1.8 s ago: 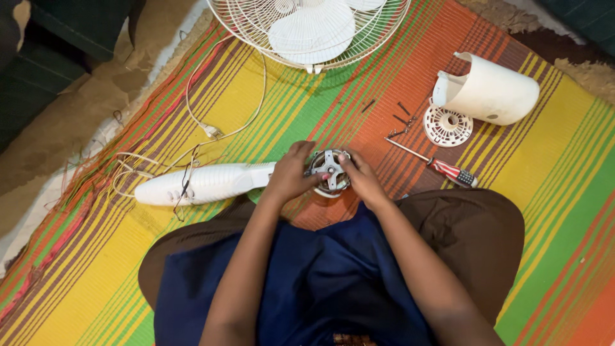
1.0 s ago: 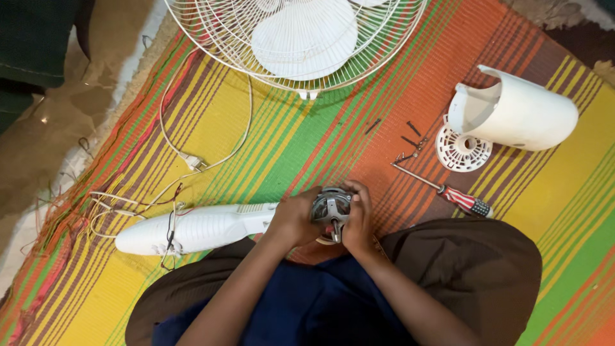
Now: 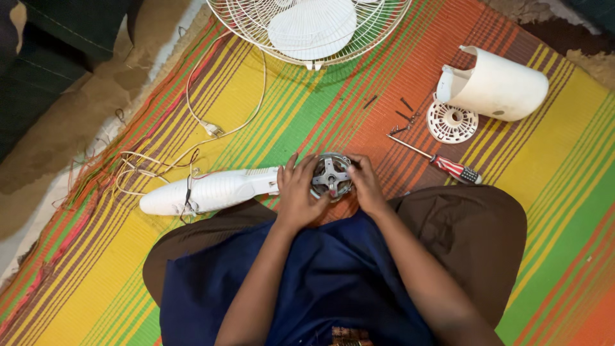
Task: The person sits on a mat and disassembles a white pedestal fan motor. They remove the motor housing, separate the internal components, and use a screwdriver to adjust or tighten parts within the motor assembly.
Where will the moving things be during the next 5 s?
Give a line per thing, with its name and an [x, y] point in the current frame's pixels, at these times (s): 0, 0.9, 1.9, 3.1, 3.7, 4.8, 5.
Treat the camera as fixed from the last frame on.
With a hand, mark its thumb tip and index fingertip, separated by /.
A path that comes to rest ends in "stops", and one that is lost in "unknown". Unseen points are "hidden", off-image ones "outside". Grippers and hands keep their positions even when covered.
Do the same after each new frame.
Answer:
left hand: [329, 195]/[316, 157] [334, 199]/[321, 160] [329, 198]/[321, 160] [342, 200]/[324, 156] [338, 194]/[324, 156] [335, 198]/[321, 156] [333, 199]/[314, 153]
right hand: [351, 167]/[348, 158] [342, 194]/[345, 158] [344, 197]/[341, 153] [345, 200]/[350, 162] [344, 194]/[336, 151] [358, 163]/[352, 152] [359, 166]/[356, 153]

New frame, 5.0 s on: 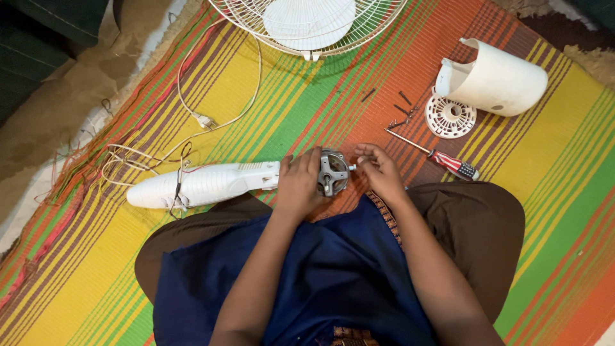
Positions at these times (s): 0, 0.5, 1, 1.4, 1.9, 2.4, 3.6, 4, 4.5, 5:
left hand: [335, 194]/[317, 145] [340, 192]/[324, 143] [338, 184]/[326, 142] [337, 185]/[325, 141] [348, 178]/[325, 142] [340, 179]/[324, 138] [337, 198]/[321, 142] [319, 175]/[312, 135] [319, 185]/[317, 144] [318, 186]/[325, 156]
right hand: [361, 160]/[358, 147] [344, 183]/[349, 153] [344, 170]/[347, 156] [344, 173]/[346, 158] [345, 181]/[344, 163] [342, 175]/[341, 161] [403, 132]/[400, 124] [400, 130]/[401, 123] [384, 150]/[373, 144] [339, 184]/[337, 178]

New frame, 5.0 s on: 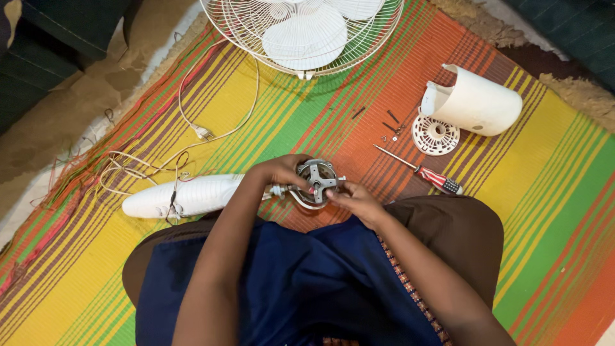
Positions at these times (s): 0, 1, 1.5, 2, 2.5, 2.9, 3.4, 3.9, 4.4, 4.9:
fan motor with white stand column: [231, 191] [237, 179] [242, 178] [238, 182] [240, 184] [242, 188] [242, 186] [237, 186] stops
left hand: [309, 193]/[317, 165] [309, 177]/[311, 145] [316, 178]/[323, 163] [319, 186]/[323, 170] [328, 209]/[294, 196] [317, 183]/[330, 176] [322, 185]/[325, 170] [322, 191]/[311, 172] [321, 192]/[316, 175] [318, 190]/[315, 175]
right hand: [329, 192]/[328, 187] [348, 165]/[342, 156] [336, 170]/[336, 160] [329, 172]/[335, 161] [328, 180]/[337, 161] [328, 187]/[339, 164] [330, 195]/[343, 166] [369, 180]/[366, 168] [334, 197]/[346, 174] [323, 198]/[345, 160]

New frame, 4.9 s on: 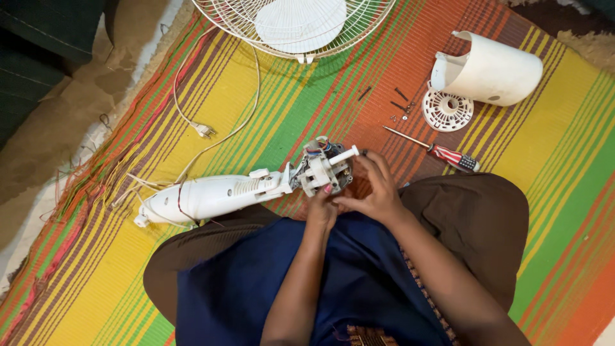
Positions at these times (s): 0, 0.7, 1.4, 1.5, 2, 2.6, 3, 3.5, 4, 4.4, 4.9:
long dark screw: hidden hidden hidden hidden hidden [366, 175] [356, 177] [349, 176] stops
left hand: [331, 186]/[325, 169] [330, 191]/[324, 162] [344, 195]/[331, 173] [347, 198]/[332, 173] [349, 200]/[331, 174] [337, 192]/[325, 168] [339, 182]/[326, 164] [336, 177]/[332, 162] [335, 174]/[328, 155] stops
right hand: [338, 198]/[359, 158] [336, 191]/[352, 161] [334, 193]/[352, 155] [335, 192]/[352, 155] [338, 194]/[353, 155] [365, 180]/[369, 163] [363, 179]/[362, 169] [357, 180]/[359, 175] [350, 186]/[353, 176] [355, 183]/[357, 174] [354, 178]/[357, 173]

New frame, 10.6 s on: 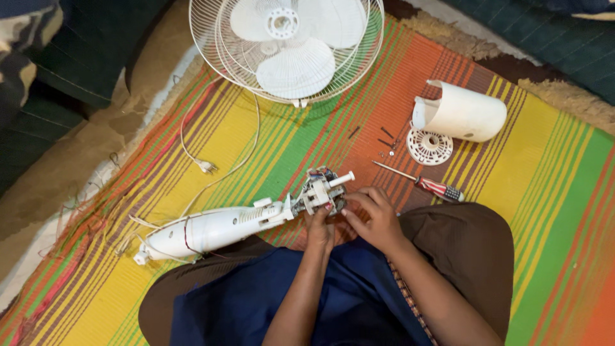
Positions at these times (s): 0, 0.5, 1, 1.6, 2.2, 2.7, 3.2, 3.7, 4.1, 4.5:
screwdriver with flag-pattern handle: [424, 184] [424, 184] [424, 184] [424, 184] [424, 184] [426, 169] [394, 214] [364, 221] [357, 224] [351, 218]
right hand: [347, 211]/[350, 199] [348, 210]/[347, 200] [350, 213]/[347, 202] [345, 207]/[349, 202] [438, 200]/[440, 184] [436, 178]/[448, 164] [405, 221]/[437, 193] [371, 223]/[389, 199] [358, 226]/[377, 202] [359, 219]/[373, 182]

